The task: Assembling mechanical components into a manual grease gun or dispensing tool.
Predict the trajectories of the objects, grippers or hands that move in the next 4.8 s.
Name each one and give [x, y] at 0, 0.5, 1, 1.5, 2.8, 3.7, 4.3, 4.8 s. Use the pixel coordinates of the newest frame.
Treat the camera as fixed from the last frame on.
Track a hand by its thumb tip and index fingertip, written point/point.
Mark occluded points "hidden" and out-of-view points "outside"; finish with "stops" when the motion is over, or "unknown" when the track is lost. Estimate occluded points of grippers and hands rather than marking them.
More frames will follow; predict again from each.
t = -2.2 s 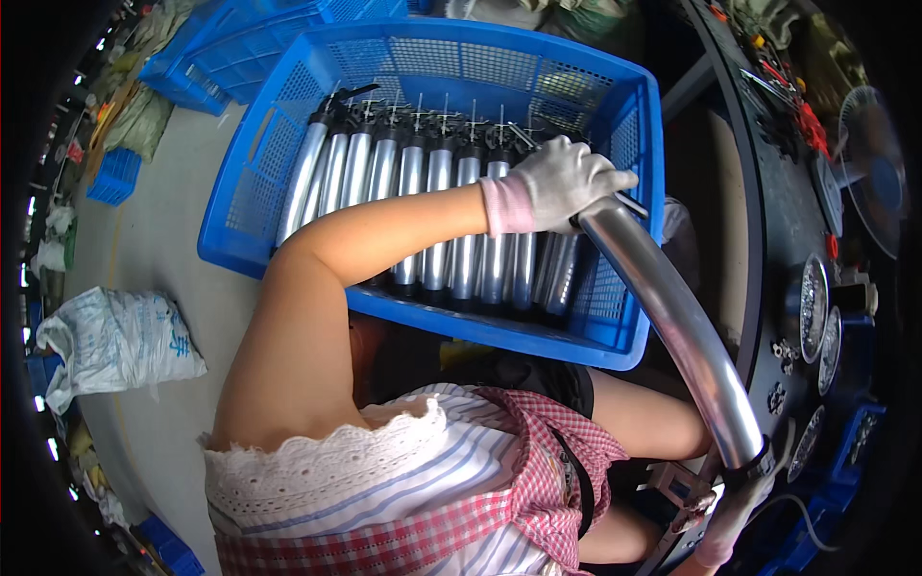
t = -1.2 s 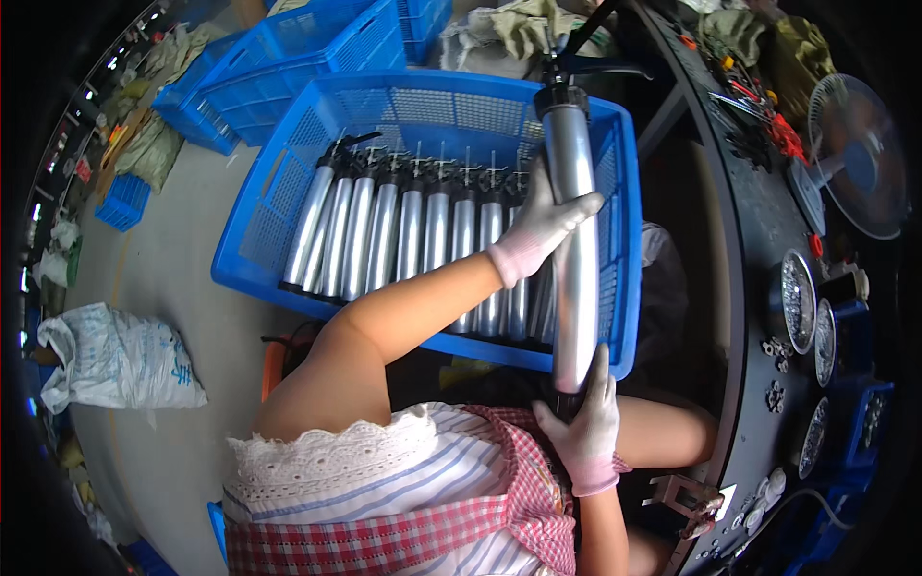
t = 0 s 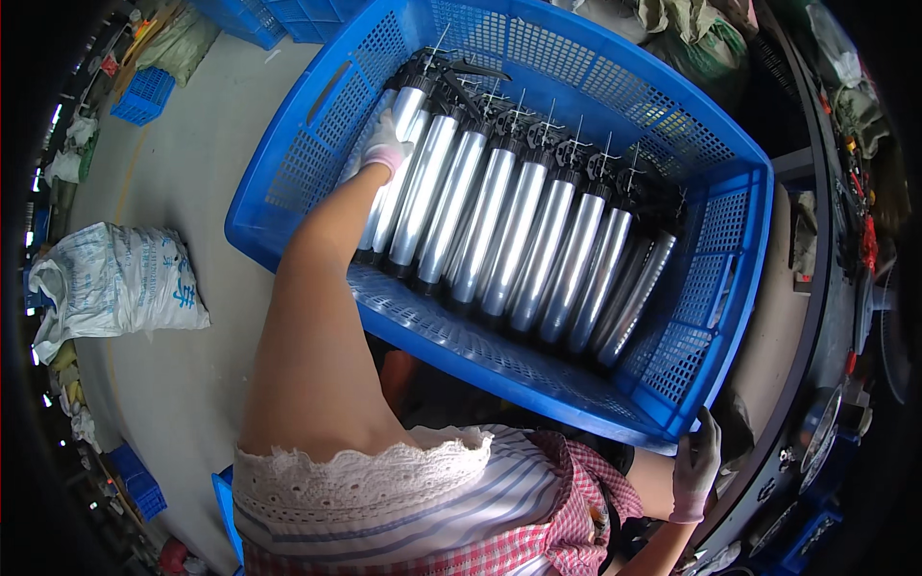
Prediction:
assembled caulking gun with silver barrel: [398, 147] [419, 145] [627, 314] [584, 196] [390, 144] hidden hidden hidden
left hand: [411, 143]/[382, 110] [428, 162]/[410, 122] [561, 317]/[623, 269] [553, 224]/[587, 159] [395, 169]/[382, 117] [649, 330]/[646, 322] [586, 287]/[585, 280] [703, 344]/[708, 345]
right hand: [687, 437]/[703, 406] [692, 452]/[702, 428] [796, 352]/[754, 309] [792, 367]/[790, 325] [745, 413]/[749, 394] [632, 520]/[636, 510] [629, 518]/[649, 506] [645, 505]/[649, 493]

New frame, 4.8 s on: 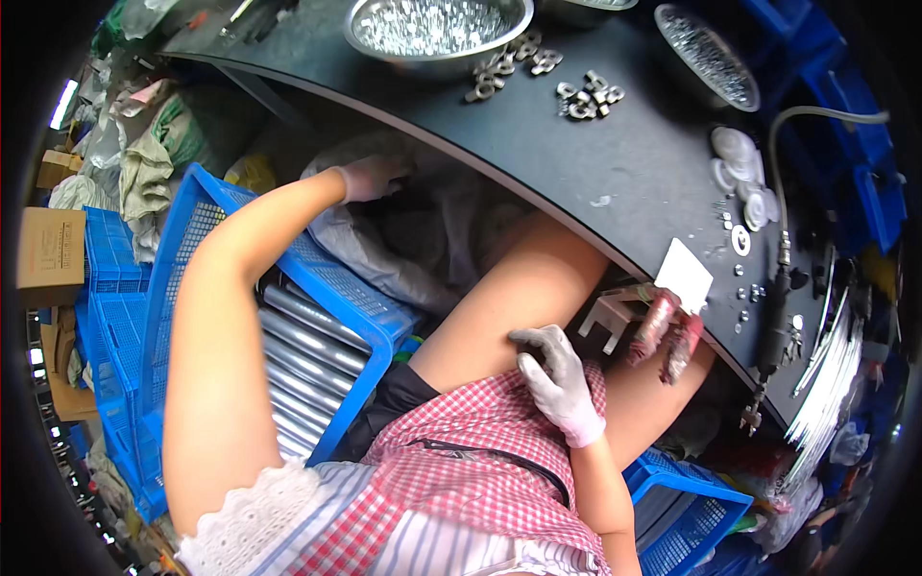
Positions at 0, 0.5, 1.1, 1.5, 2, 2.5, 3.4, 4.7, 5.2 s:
black trigger handle frame: hidden [492, 258] [409, 237] [404, 245] [456, 212] [678, 324] [666, 323] [647, 290] [688, 299]
small coil spring: hidden hidden hidden hidden [519, 178] [672, 357] [657, 350] [634, 317] [679, 325]
flat silver release lever: hidden hidden hidden hidden hidden hidden hidden [803, 301] [733, 410]
left hand: [398, 191]/[409, 177] [416, 379]/[406, 322] [405, 250]/[389, 197] [382, 247]/[398, 228] [473, 252]/[477, 217] [656, 373]/[673, 320] [638, 364]/[653, 330] [632, 322]/[636, 305] [667, 329]/[687, 322]
right hand: [524, 358]/[518, 338] [490, 288]/[482, 245] [444, 334]/[433, 273] [571, 113]/[593, 90] [532, 196]/[536, 168] [666, 374]/[680, 351] [653, 364]/[656, 344] [805, 320]/[805, 313] [730, 425]/[760, 398]

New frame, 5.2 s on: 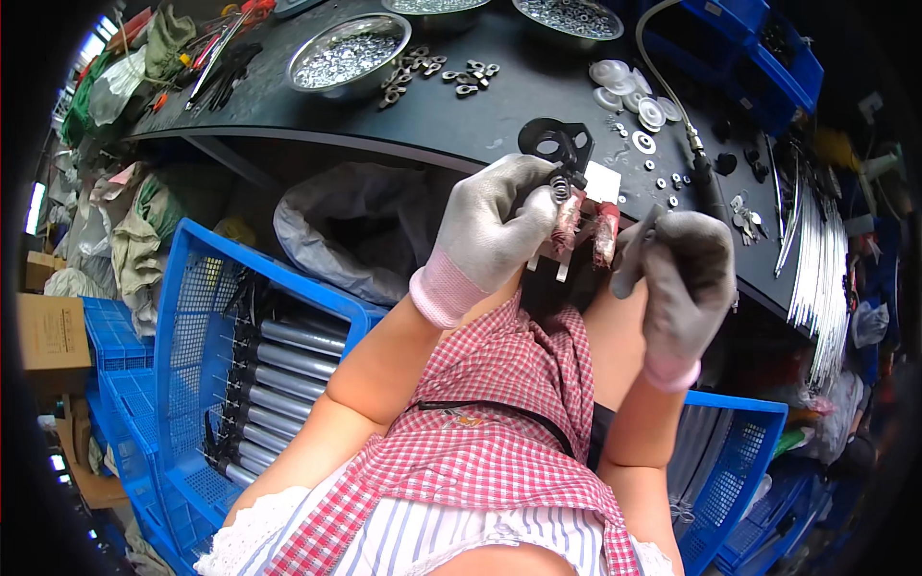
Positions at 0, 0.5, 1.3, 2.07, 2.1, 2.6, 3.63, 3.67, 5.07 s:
black trigger handle frame: [556, 164] [534, 165] [396, 195] [431, 169] [435, 170] [519, 191] [506, 225] [502, 221] [529, 275]
small coil spring: [560, 187] hidden hidden hidden hidden hidden hidden hidden [490, 261]
flat silver release lever: [644, 230] [548, 221] [414, 218] [435, 204] [444, 199] [464, 216] [507, 252] [506, 249] [476, 274]
small metal push plate: hidden hidden [474, 90] [479, 136] [466, 154] hidden hidden hidden [542, 267]
long steel rod: hidden hidden hidden hidden hidden hidden [798, 232] [801, 239] [687, 268]
left hand: [548, 191]/[570, 185] [527, 189]/[536, 177] [427, 248]/[398, 201] [441, 219]/[393, 131] [446, 221]/[392, 129] [509, 244]/[496, 144] [485, 252]/[517, 198] [480, 253]/[510, 198] [460, 317]/[534, 237]
right hand: [651, 246]/[664, 209] [553, 201]/[584, 157] [484, 98]/[470, 86] [485, 137]/[477, 124] [480, 146]/[474, 132] [529, 177]/[534, 170] [793, 254]/[798, 260] [794, 258]/[799, 263] [733, 274]/[727, 247]

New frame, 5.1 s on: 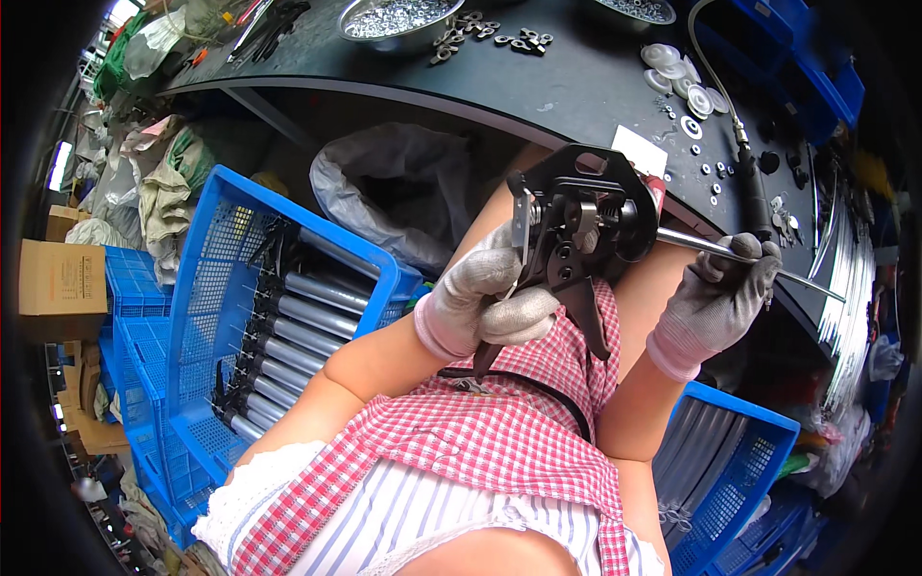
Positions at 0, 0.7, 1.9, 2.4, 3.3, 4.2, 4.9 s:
black trigger handle frame: [573, 230] [572, 249] [545, 310] [472, 304] [248, 80] [400, 89] [576, 134]
flat silver release lever: [519, 223] [531, 258] hidden hidden hidden hidden hidden
small metal push plate: [588, 223] [589, 252] hidden hidden hidden hidden hidden
long steel rod: [728, 255] [716, 283] [686, 314] [657, 348] [789, 188] hidden hidden
left hand: [498, 263]/[581, 195] [501, 266]/[582, 234] [504, 309]/[573, 301] [435, 294]/[490, 278] [281, 55]/[267, 55] [406, 111]/[411, 89] [581, 177]/[582, 143]
right hand: [773, 267]/[769, 239] [746, 289]/[739, 274] [705, 306]/[694, 297] [711, 354]/[696, 343] [790, 230]/[792, 230] [660, 107]/[671, 102] [605, 162]/[607, 163]

